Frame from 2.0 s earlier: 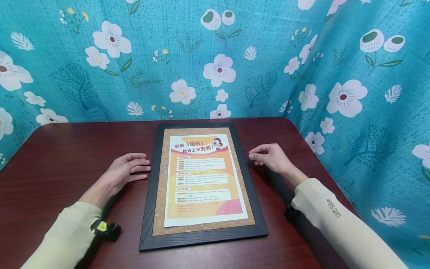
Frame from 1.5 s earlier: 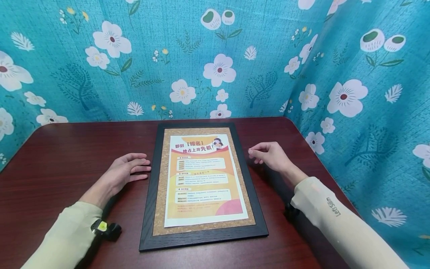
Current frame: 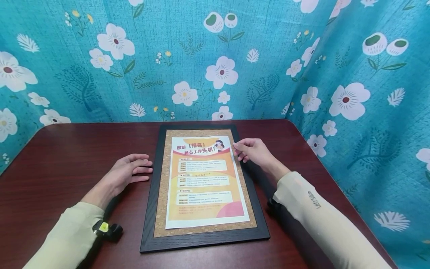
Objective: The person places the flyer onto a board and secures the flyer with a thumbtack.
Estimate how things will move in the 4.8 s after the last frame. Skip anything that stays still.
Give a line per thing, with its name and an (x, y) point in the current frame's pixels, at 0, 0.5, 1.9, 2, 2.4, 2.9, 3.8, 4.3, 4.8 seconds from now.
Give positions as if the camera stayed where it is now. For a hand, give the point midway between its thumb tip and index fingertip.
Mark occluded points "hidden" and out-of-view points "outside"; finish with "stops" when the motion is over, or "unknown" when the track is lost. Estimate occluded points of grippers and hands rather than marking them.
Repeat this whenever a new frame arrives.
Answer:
small metal thumbtack: (234, 145) (224, 143) (203, 140) (203, 139) (201, 139) (201, 140) (202, 140) (198, 141) (198, 141)
right hand: (237, 147) (227, 143) (207, 139) (207, 139) (205, 139) (205, 140) (205, 141) (207, 142) (205, 139)

